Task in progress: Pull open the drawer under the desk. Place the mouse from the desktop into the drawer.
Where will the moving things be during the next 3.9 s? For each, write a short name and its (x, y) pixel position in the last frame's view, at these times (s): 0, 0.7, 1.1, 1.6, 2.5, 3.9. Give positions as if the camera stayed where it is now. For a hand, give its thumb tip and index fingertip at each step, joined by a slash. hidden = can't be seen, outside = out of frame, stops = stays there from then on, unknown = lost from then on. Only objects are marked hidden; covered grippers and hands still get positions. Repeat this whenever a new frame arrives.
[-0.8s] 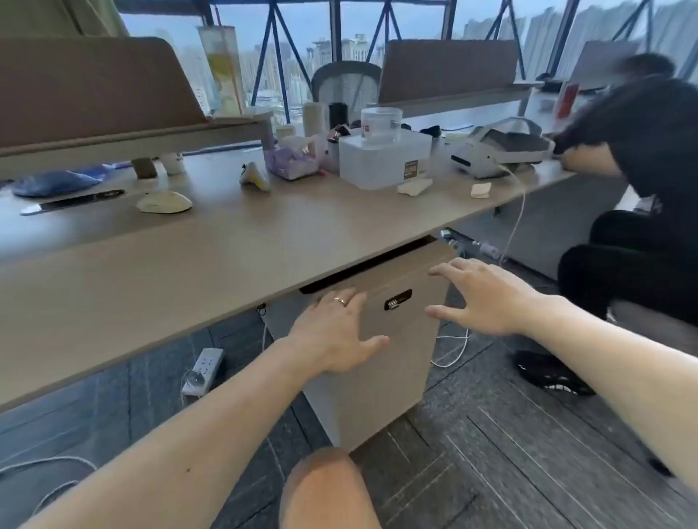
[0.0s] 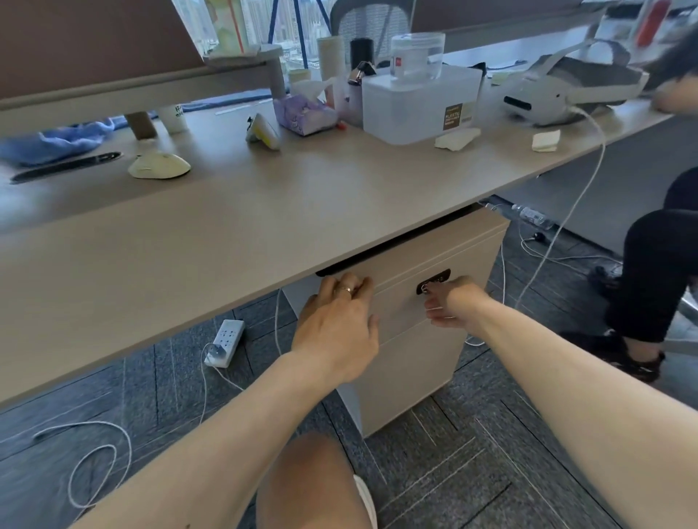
beige drawer with black lock: (433, 286) (448, 299) (499, 348) (527, 375) stops
white computer mouse: (159, 166) (159, 166) (159, 166) (159, 166) (159, 166) (139, 164)
left hand: (373, 310)/(367, 275) (361, 297)/(371, 275) (394, 320)/(370, 272) (420, 342)/(371, 276) (333, 201)/(310, 179) (68, 224)/(50, 206)
right hand: (428, 292)/(428, 298) (445, 306)/(439, 309) (504, 356)/(493, 365) (532, 385)/(520, 396) (466, 226)/(469, 236) (139, 177)/(130, 153)

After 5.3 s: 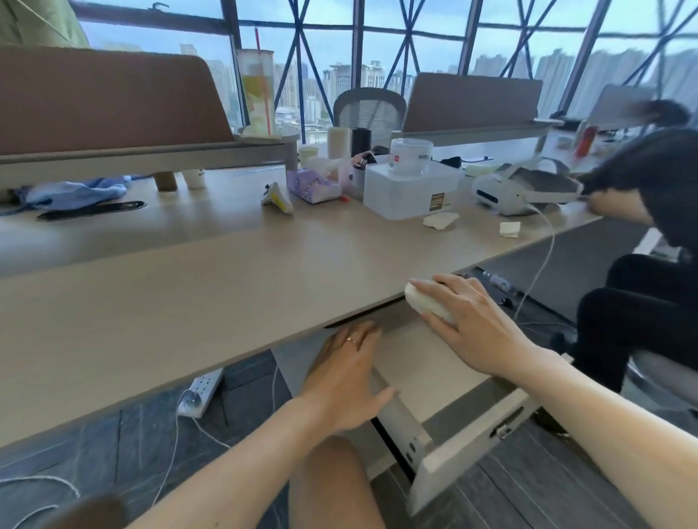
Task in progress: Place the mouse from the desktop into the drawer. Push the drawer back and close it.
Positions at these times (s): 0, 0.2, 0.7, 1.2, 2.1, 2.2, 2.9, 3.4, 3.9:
beige drawer with black lock: (499, 428) (499, 428) (499, 428) (499, 428) (499, 428) (499, 428) (482, 413) (433, 353) (419, 344)
white computer mouse: (429, 303) (443, 320) (441, 351) (440, 371) (444, 368) (444, 368) (444, 368) (444, 368) hidden
left hand: (401, 384)/(382, 322) (414, 390)/(381, 320) (410, 387)/(381, 329) (406, 387)/(380, 331) (405, 387)/(381, 332) (407, 387)/(382, 330) (435, 396)/(385, 322) (382, 366)/(385, 328) (351, 366)/(380, 333)
right hand: (427, 314)/(415, 282) (440, 329)/(431, 296) (439, 367)/(427, 337) (433, 381)/(423, 348) (450, 370)/(447, 333) (463, 376)/(461, 342) (479, 372)/(499, 366) (440, 330)/(457, 326) (427, 329)/(443, 317)

